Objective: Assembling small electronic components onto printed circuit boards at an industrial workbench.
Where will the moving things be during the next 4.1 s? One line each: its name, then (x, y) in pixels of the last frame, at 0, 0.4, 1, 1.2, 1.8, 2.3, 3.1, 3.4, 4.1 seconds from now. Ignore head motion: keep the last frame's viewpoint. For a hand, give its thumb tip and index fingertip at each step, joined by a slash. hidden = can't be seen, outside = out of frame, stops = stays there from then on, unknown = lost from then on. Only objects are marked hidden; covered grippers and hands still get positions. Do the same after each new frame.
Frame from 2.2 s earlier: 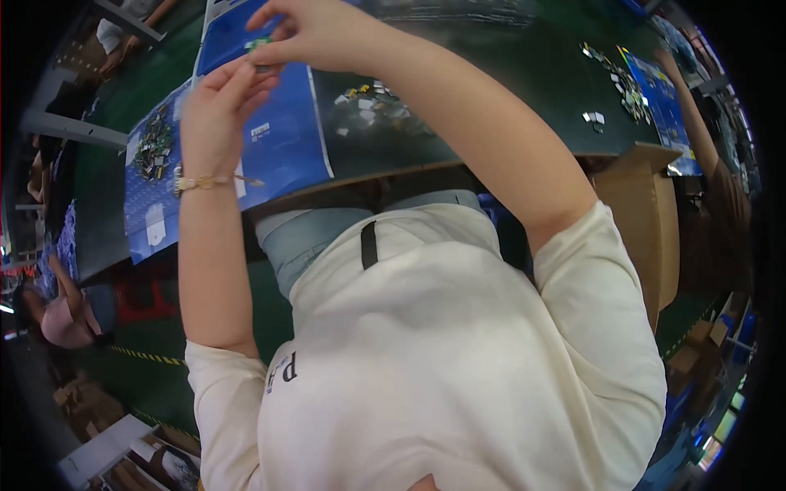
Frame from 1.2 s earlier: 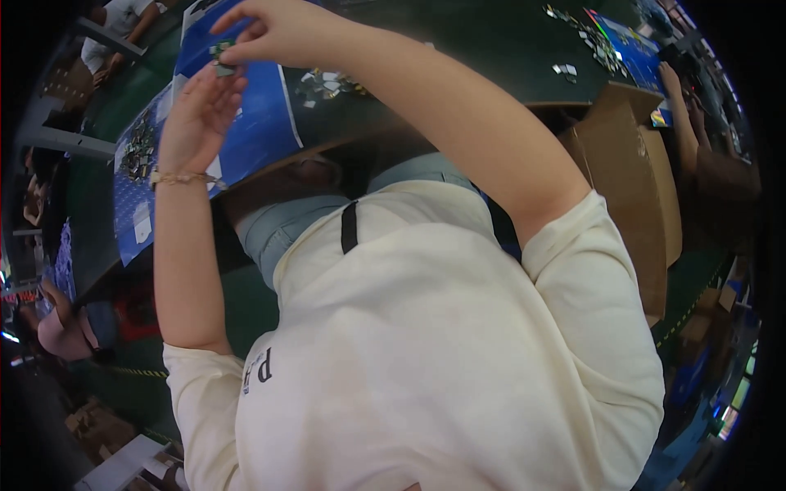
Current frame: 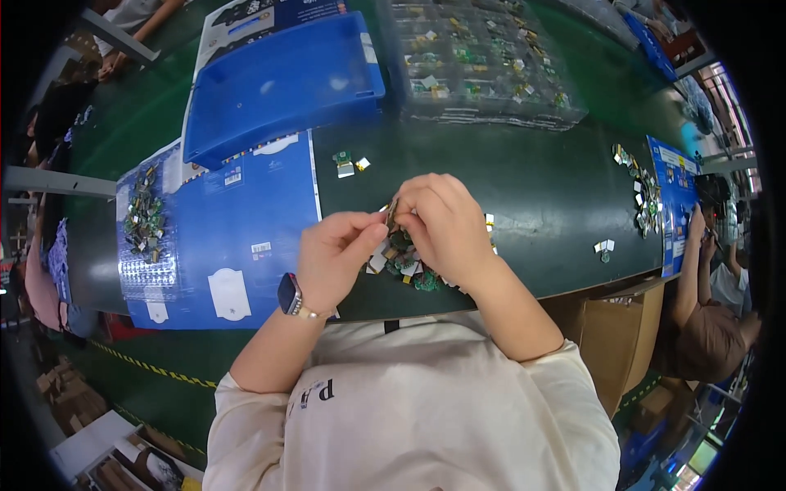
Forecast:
small green circuit board: (392, 212) (377, 180) (377, 188) (380, 190) (386, 195) (320, 157) (351, 134) stops
left hand: (378, 227)/(380, 217) (363, 194)/(382, 183) (365, 204)/(380, 189) (366, 205)/(381, 191) (373, 210)/(383, 194) (308, 169)/(321, 159) (355, 186)/(368, 187) (377, 206)/(380, 195) (370, 201)/(370, 180)
right hand: (404, 217)/(409, 211) (407, 210)/(406, 192) (399, 214)/(394, 203) (399, 216)/(393, 205) (399, 212)/(401, 203) (436, 188)/(442, 184) (412, 227)/(412, 216) (390, 209)/(386, 196) (382, 212)/(385, 195)

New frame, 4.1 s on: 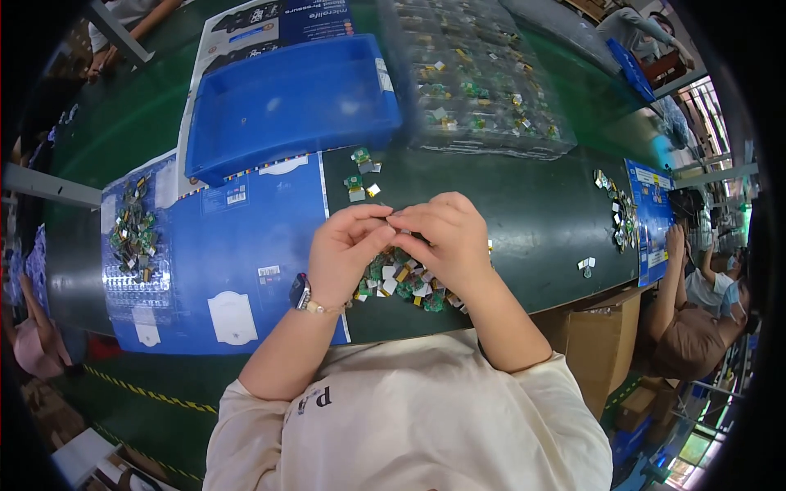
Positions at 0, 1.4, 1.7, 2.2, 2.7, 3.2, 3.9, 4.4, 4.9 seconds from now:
small green circuit board: hidden (393, 229) (399, 217) (395, 224) (402, 236) (404, 236) (414, 237) (409, 226) (406, 227)
small white square pad: hidden (372, 239) (379, 232) (383, 226) (389, 240) stops
left hand: (384, 227)/(382, 206) (360, 224)/(370, 201) (368, 220)/(376, 217) (374, 226)/(374, 217) (383, 233)/(388, 224) (381, 230)/(389, 225) (394, 235)/(401, 233) (379, 228)/(393, 226) (378, 226)/(393, 224)
right hand: (396, 238)/(402, 222) (397, 237)/(393, 222) (414, 220)/(416, 212) (404, 233)/(406, 223) (403, 250)/(415, 237) (408, 247)/(413, 239) (409, 247)/(421, 237) (404, 235)/(411, 234) (403, 235)/(413, 232)

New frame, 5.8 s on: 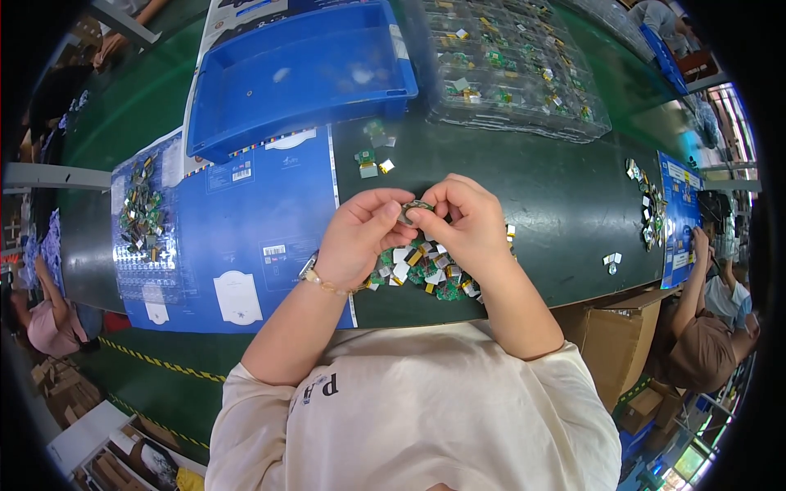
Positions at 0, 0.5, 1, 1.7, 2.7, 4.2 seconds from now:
small green circuit board: (418, 207) (420, 201) (407, 189) (413, 197) (356, 167) (363, 156)
left hand: (390, 204)/(405, 202) (401, 223)/(407, 211) (391, 210)/(404, 197) (399, 219)/(404, 200) (350, 181)/(365, 176) (397, 206)/(419, 199)
right hand: (415, 216)/(430, 211) (416, 217)/(427, 195) (421, 210)/(431, 201) (421, 205)/(430, 201) (461, 192)/(468, 181) (420, 216)/(429, 217)

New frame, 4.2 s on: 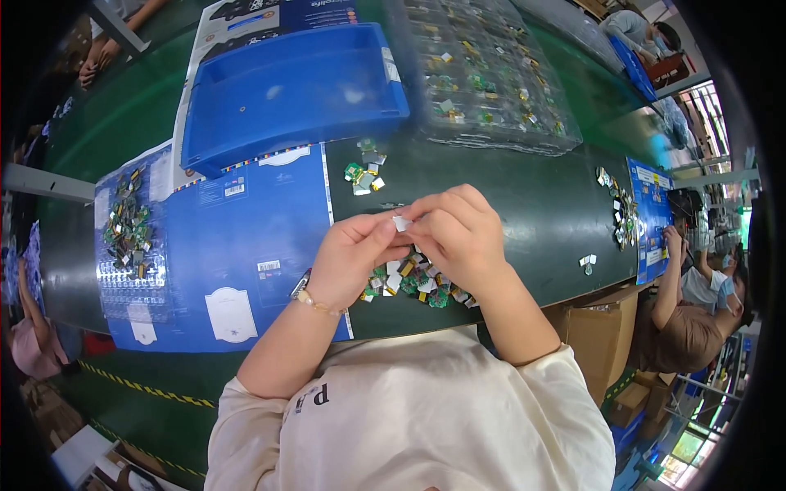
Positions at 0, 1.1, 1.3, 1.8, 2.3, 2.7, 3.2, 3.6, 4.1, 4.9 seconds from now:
small green circuit board: hidden (399, 212) (410, 210) (406, 203) (401, 203) (403, 205) (399, 205) (398, 207) (396, 206) (391, 193)
small white square pad: (402, 223) (403, 227) (403, 228) (394, 213) (389, 219) (390, 218) (389, 218) (388, 218) (388, 216) (387, 209)
left hand: (390, 221)/(408, 214) (395, 226)/(402, 213) (397, 226)/(406, 214) (391, 209)/(392, 198) (372, 211)/(389, 206) (372, 209)/(392, 206) (370, 211)/(393, 205) (367, 207)/(388, 204) (369, 208)/(391, 203) (373, 209)/(386, 208)
right hand: (412, 229)/(422, 228) (408, 221)/(386, 197) (423, 222)/(407, 199) (413, 214)/(416, 207) (398, 218)/(405, 215) (400, 213)/(409, 213) (399, 214)/(412, 211) (399, 216)/(415, 212) (396, 215)/(415, 210) (401, 212)/(409, 196)

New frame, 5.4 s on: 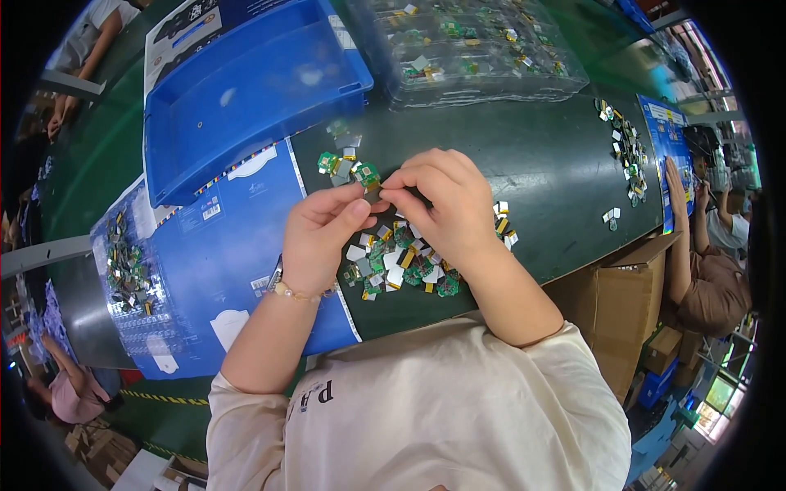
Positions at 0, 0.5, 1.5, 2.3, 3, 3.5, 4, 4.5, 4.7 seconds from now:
small green circuit board: (366, 177) (364, 178) (349, 181) (334, 165) hidden hidden hidden hidden hidden
small white square pad: hidden hidden hidden hidden (420, 219) (421, 203) (386, 198) stops
left hand: (360, 207)/(367, 187) (361, 205)/(365, 187) (354, 206)/(361, 173) (328, 179)/(350, 173) (313, 168)/(342, 144) (404, 244)/(423, 243) (373, 208)/(381, 181) (373, 214)/(381, 187) (373, 212)/(382, 191)
right hand: (393, 194)/(401, 186) (391, 204)/(396, 197) (381, 205)/(378, 191) (442, 186)/(446, 179) (432, 231)/(426, 212) (424, 221)/(426, 198) (385, 218)/(397, 193) (386, 225)/(402, 199) (388, 223)/(404, 201)

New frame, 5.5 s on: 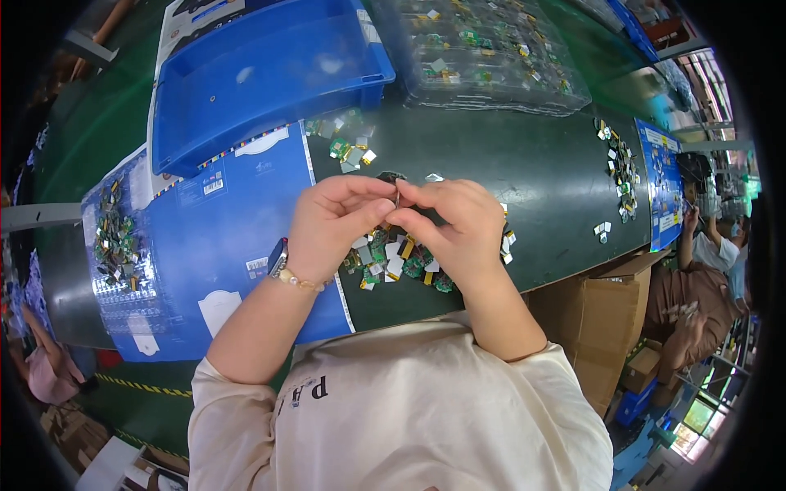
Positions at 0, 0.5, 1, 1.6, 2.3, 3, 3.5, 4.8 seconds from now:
small white square pad: (397, 196) (395, 194) (394, 190) (368, 175) (351, 158) (374, 194) (389, 203) (388, 202)
left hand: (384, 204)/(391, 190) (384, 202)/(387, 194) (385, 197)/(387, 191) (357, 176)/(358, 165) (334, 157)/(345, 145) (358, 179)/(374, 179) (378, 201)/(384, 189) (368, 192)/(387, 187)
right hand: (392, 218)/(406, 191) (395, 221)/(409, 191) (400, 208)/(406, 195) (373, 188)/(372, 163) (364, 68)/(361, 58) (410, 202)/(404, 192) (402, 214)/(418, 201) (403, 198)/(420, 193)

